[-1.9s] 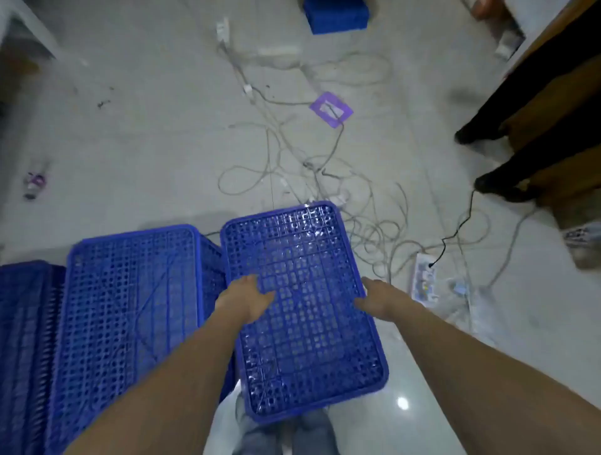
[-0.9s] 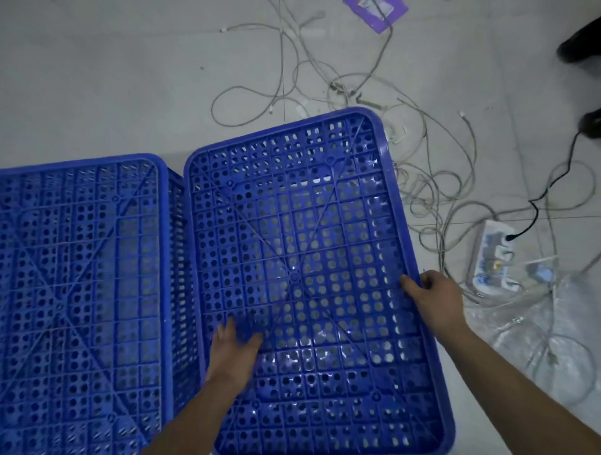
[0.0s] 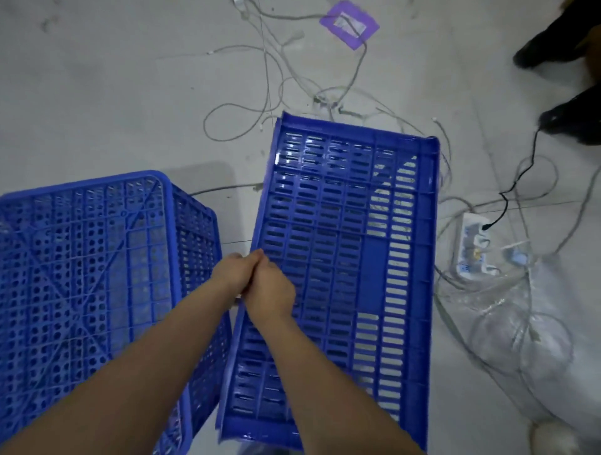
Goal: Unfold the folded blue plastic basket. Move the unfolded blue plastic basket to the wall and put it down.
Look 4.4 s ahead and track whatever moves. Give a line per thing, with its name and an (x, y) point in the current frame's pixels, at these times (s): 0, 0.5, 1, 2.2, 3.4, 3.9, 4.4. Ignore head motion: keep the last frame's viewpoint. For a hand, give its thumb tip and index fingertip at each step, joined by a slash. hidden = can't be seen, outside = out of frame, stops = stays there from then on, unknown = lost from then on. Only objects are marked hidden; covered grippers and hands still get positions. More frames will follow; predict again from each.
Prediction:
blue perforated plastic basket: (336, 286) (313, 286) (314, 291) (350, 284) (353, 288) (359, 309) (346, 324)
left hand: (261, 247)/(257, 267) (228, 293)/(218, 280) (223, 314)/(216, 291) (264, 281)/(253, 273) (262, 311)/(274, 296) (321, 380)/(319, 367) (334, 413)/(331, 397)
right hand: (252, 274)/(258, 265) (392, 262)/(422, 249) (383, 273)/(381, 289) (269, 347)/(283, 328) (336, 381)/(335, 396) unknown

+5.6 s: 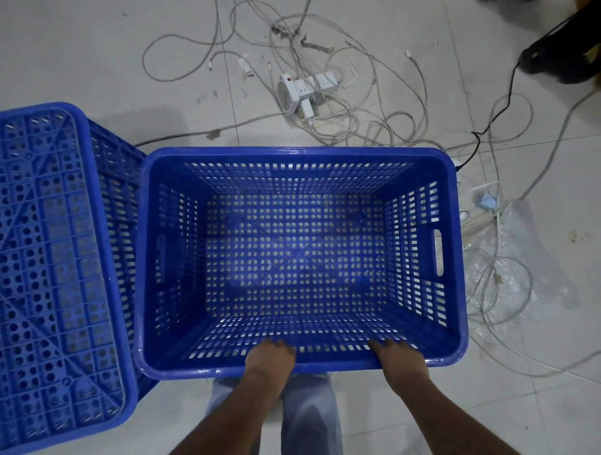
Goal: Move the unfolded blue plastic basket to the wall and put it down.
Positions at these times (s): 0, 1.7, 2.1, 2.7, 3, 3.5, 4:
blue perforated plastic basket: (300, 263) (312, 289) hidden hidden hidden hidden hidden
left hand: (275, 366)/(279, 348) (107, 199)/(94, 210) unknown
right hand: (389, 368)/(372, 336) (566, 254)/(582, 277) unknown

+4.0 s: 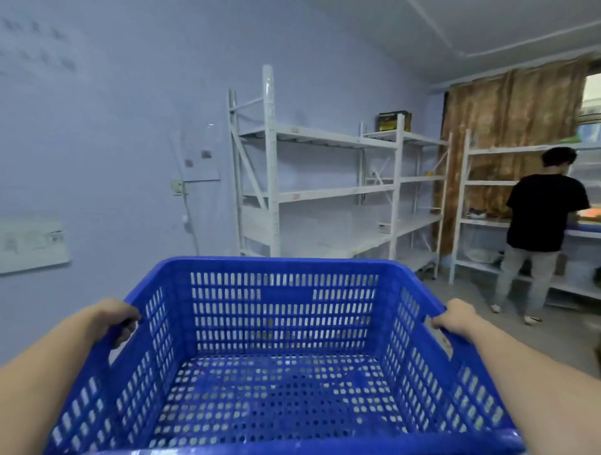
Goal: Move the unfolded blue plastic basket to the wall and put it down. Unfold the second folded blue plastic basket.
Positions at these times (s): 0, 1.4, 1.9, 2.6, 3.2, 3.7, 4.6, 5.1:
blue perforated plastic basket: (286, 361) (79, 378) (94, 441) outside outside outside outside outside
left hand: (131, 323)/(129, 330) outside outside outside outside outside (125, 297)/(132, 286) (220, 282)/(230, 269)
right hand: (431, 328)/(444, 329) (167, 295)/(172, 293) (160, 341)/(165, 341) (167, 409)/(171, 412) (167, 415)/(173, 416) (162, 403)/(162, 403) (159, 303)/(176, 299) (246, 302)/(271, 292)

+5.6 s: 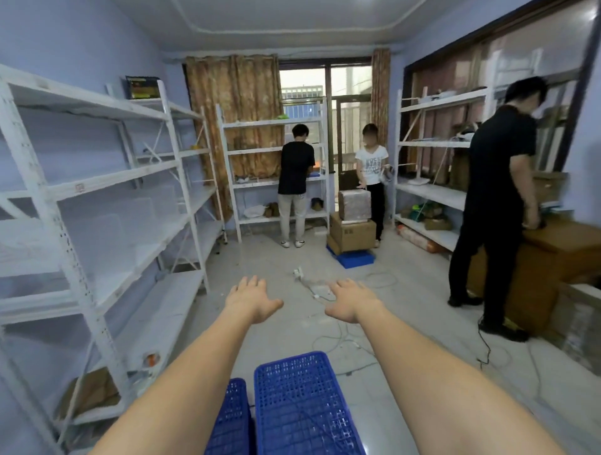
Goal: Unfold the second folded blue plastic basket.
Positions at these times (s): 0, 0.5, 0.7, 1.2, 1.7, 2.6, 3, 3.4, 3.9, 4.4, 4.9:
blue perforated plastic basket: (302, 408) (302, 408) (302, 408) (302, 408) (302, 408) (308, 396) (331, 382) (345, 384) (341, 387) (342, 388) (337, 388)
left hand: (281, 298)/(262, 274) (313, 285)/(298, 267) (305, 272)/(291, 259) (317, 325)/(303, 317) (325, 434)/(307, 427) (307, 440)/(295, 443) (311, 427)/(304, 432) (315, 396)/(323, 404) (316, 409)/(314, 412) (314, 410)/(307, 400) (304, 416)/(298, 410)
right hand: (327, 308)/(331, 283) (349, 290)/(354, 273) (342, 276)/(346, 263) (344, 319)/(345, 311) (348, 413)/(352, 405) (339, 402)/(346, 400) (331, 385)/(338, 385) (317, 404)/(318, 408) (330, 399)/(332, 406) (369, 392)/(384, 397) (358, 388)/(371, 402)

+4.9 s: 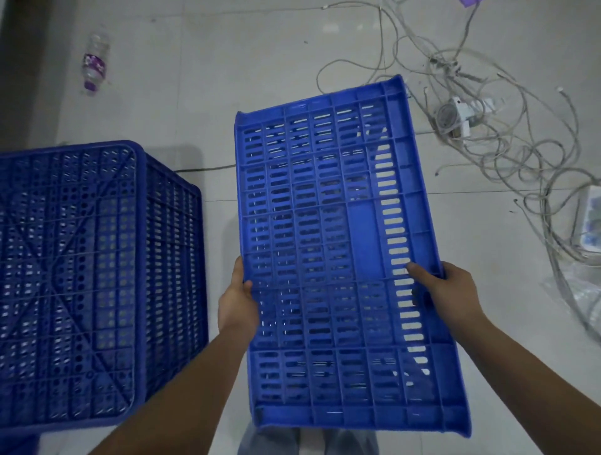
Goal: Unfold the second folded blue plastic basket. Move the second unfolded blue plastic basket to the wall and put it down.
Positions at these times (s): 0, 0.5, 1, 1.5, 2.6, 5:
blue perforated plastic basket: (343, 263) (364, 245) (341, 250) (334, 253) (326, 236) hidden
left hand: (248, 277)/(241, 254) (270, 236)/(264, 230) (264, 262)/(264, 259) (235, 267)/(252, 245) (268, 313)/(268, 306) unknown
right hand: (404, 260)/(423, 288) (329, 274)/(350, 288) (257, 309)/(260, 305) (250, 365)/(268, 354) (353, 367)/(348, 355) unknown

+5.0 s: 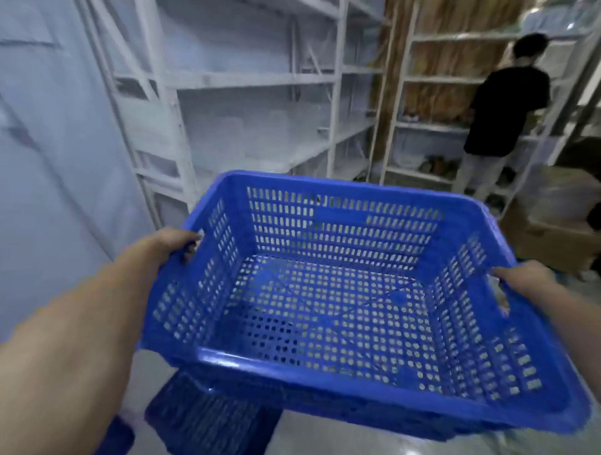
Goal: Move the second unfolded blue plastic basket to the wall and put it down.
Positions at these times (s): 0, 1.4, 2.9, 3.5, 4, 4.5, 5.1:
blue perforated plastic basket: (347, 305) outside outside outside outside outside outside
left hand: (200, 238)/(187, 247) outside outside outside outside outside outside
right hand: (487, 270)/(499, 290) (3, 267)/(21, 270) (35, 333)/(36, 331) (39, 336)/(51, 330) (43, 337)/(50, 331) (18, 360)/(35, 342) outside/(18, 259)

